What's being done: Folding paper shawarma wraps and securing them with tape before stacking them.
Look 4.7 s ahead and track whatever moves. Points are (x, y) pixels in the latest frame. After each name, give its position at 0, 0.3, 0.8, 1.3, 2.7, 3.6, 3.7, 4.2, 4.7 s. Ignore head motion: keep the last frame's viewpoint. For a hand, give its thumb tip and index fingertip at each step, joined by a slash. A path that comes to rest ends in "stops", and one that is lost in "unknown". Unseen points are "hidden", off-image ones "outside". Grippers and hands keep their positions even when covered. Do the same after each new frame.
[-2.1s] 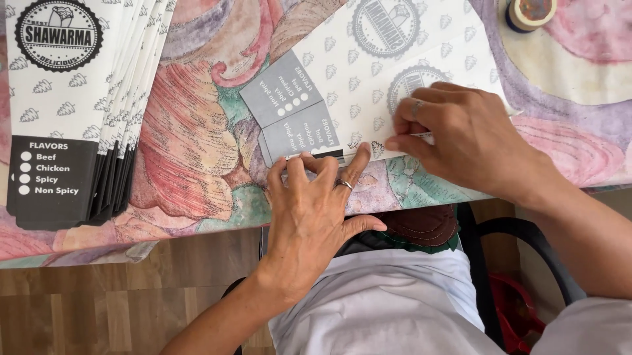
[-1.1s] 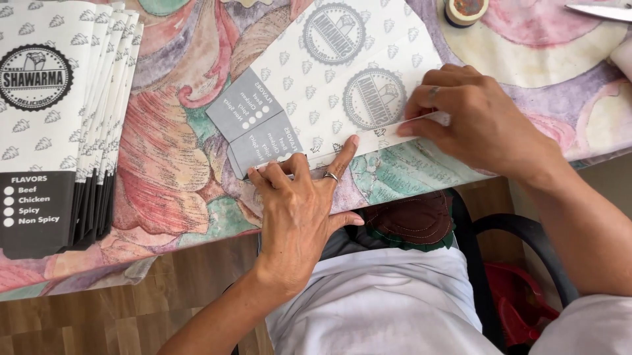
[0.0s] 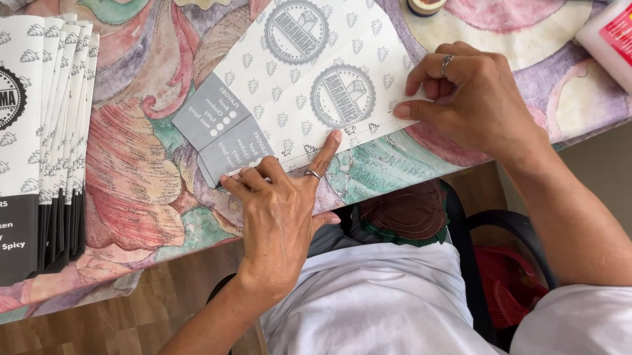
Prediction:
printed paper shawarma wrap: (301, 87) (302, 94) (298, 92) (296, 91) (283, 91) (270, 103) (260, 107) (277, 96) (278, 95)
small roll of tape: (426, 4) (426, 4) (344, 136) (365, 131) (338, 144) (255, 170) (243, 176) (218, 174) hidden
left hand: (341, 223)/(345, 134) (340, 223)/(343, 134) (334, 220)/(337, 132) (332, 220)/(338, 130) (329, 209)/(329, 130) (336, 225)/(250, 170) (316, 220)/(247, 168) (243, 186)/(224, 178) (206, 194)/(190, 182)
right hand: (395, 112)/(410, 96) (438, 51)/(437, 37) (344, 158)/(346, 140) (371, 154)/(370, 129) (338, 167)/(338, 144) (262, 183)/(225, 132) (282, 182)/(274, 157) (317, 156)/(304, 157) (318, 156)/(306, 155)

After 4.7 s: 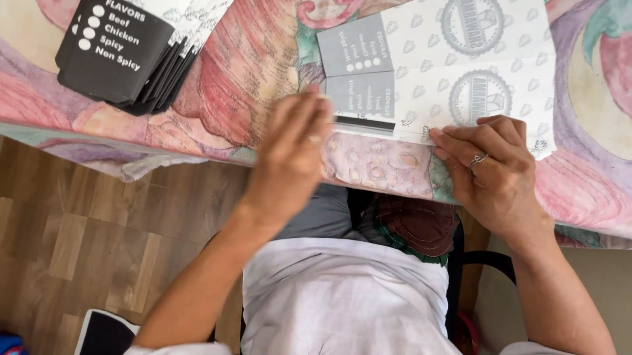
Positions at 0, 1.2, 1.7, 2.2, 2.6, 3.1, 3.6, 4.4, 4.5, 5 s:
printed paper shawarma wrap: (446, 69) (448, 62) (451, 19) (447, 53) (434, 60) (440, 60) (432, 74) (443, 72) (444, 69) (436, 76)
left hand: (324, 121)/(327, 101) (389, 149)/(390, 140) (405, 176)/(380, 138) (403, 151)/(382, 105) (410, 157)/(384, 103) (407, 157)/(384, 105) (406, 152)/(385, 105) (406, 147)/(385, 106) stops
right hand: (441, 143)/(434, 135) (436, 130)/(438, 133) (478, 85)/(465, 105) (426, 106)/(418, 124) outside outside (426, 18)/(430, 16) (403, 101)/(404, 101) (405, 100)/(410, 96) outside/(441, 1)

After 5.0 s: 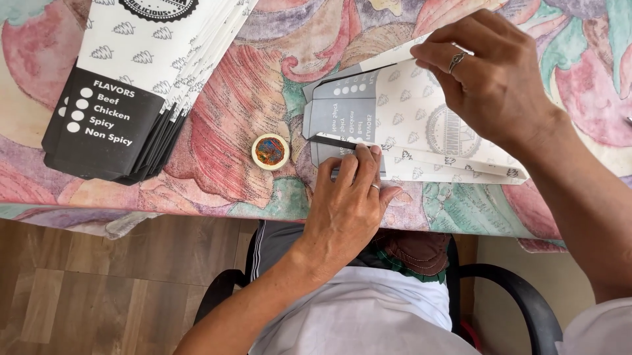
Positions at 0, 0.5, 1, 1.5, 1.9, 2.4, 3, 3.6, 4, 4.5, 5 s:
printed paper shawarma wrap: (420, 118) (420, 125) (429, 126) (429, 129) (430, 128) (431, 130) (430, 132) (426, 130) (422, 131) (425, 135) (433, 133)
small roll of tape: (270, 151) (270, 151) (270, 151) (270, 151) (270, 151) (270, 151) (270, 151) (270, 151) (270, 151) (286, 132) (303, 113)
left hand: (398, 184)/(375, 147) (402, 185)/(365, 187) (346, 130)/(335, 169) (352, 133)/(337, 170) (334, 137)/(354, 142) (371, 140)/(355, 168) (370, 141)/(374, 157) (437, 201)/(404, 156) (442, 247)/(435, 153) (424, 239)/(430, 165) (422, 233)/(431, 169)
right hand: (413, 48)/(417, 53) (399, 150)/(392, 149) (395, 147)/(391, 148) (470, 167)/(471, 167) (489, 175)/(487, 170) (492, 174)/(492, 168) (508, 175)/(507, 173) (509, 180)/(493, 171) (494, 157)/(473, 147) (352, 139)/(349, 124) (306, 128)/(305, 119)

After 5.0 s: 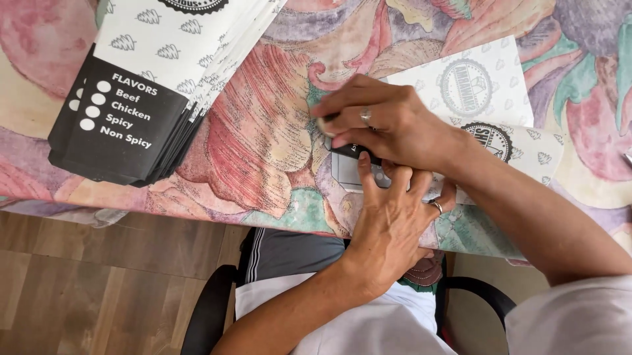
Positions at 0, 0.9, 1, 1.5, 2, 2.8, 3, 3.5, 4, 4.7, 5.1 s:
printed paper shawarma wrap: (449, 153) (441, 152) (444, 151) (447, 161) (478, 174) (394, 82) (174, 72) (180, 61) (191, 108) stops
printed paper shawarma wrap: (444, 99) (444, 99) (444, 99) (444, 99) (444, 99) (444, 99) (444, 99) (444, 99) (436, 131) (435, 127) (438, 131)
small roll of tape: (328, 123) (477, 115) (542, 132) (358, 127) (513, 187) (567, 199) (568, 195) (588, 201) stops
left hand: (427, 248)/(445, 189) (430, 255)/(449, 178) (430, 254)/(450, 178) (431, 257)/(448, 182) (438, 204)/(456, 177) (307, 65)/(341, 25) (134, 33)/(136, 32) (190, 124)/(133, 45) (355, 181)/(347, 167) (373, 172)/(373, 189) (376, 189)/(382, 186)
right hand: (331, 140)/(330, 131) (480, 130)/(480, 125) (536, 146)/(542, 135) (376, 141)/(373, 133) (506, 194)/(519, 189) (552, 199)/(560, 190) (555, 196)/(560, 189) (494, 220)/(501, 206) (484, 216)/(481, 203) (456, 208)/(460, 196) (427, 189)/(430, 195)

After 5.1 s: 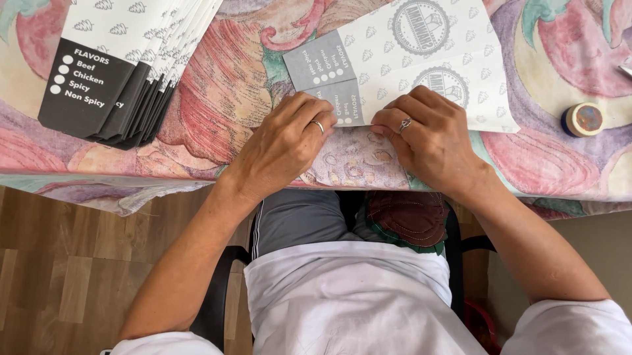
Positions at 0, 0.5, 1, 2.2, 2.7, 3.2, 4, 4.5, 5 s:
printed paper shawarma wrap: (400, 71) (410, 112) (407, 113) (406, 114) (407, 115) (408, 113) (407, 115) (409, 116) (413, 117)
left hand: (332, 128)/(332, 120) (322, 161)/(323, 175) (327, 168)/(326, 168) (310, 167)/(307, 166) (313, 161)/(306, 169) (311, 164)/(307, 167) (309, 167)/(322, 164) (330, 186)/(356, 169) (353, 186)/(386, 171)
right hand: (374, 116)/(379, 122) (389, 166)/(380, 170) (378, 171)/(370, 173) (375, 166)/(375, 169) (370, 163)/(374, 168) (376, 161)/(386, 170) (372, 164)/(381, 165) (406, 173)/(411, 168) (404, 168)/(410, 169)

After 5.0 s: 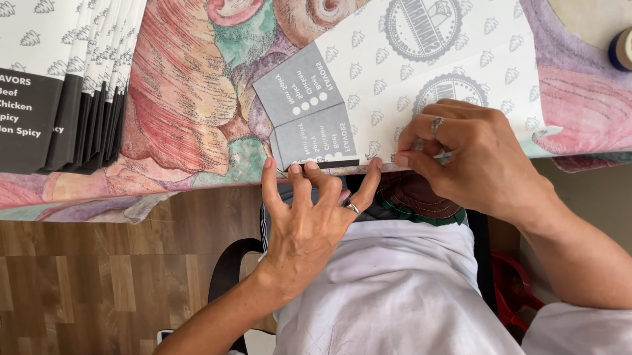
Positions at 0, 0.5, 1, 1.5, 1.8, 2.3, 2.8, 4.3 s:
small roll of tape: (623, 49) (623, 49) (623, 49) (623, 49) (623, 49) (623, 49) (623, 49) (458, 151)
left hand: (342, 181)/(376, 162) (314, 179)/(410, 164) (322, 176)/(425, 158) (311, 178)/(437, 161) (313, 177)/(436, 156) (317, 178)/(434, 155) (327, 183)/(432, 155) (343, 180)/(432, 152)
right hand: (400, 151)/(406, 153) (443, 154)/(454, 149) (441, 147)/(460, 145) (481, 149)/(488, 144) (469, 150)/(481, 142) (499, 139)/(513, 136) (582, 122)/(588, 124) (463, 175)/(468, 152)

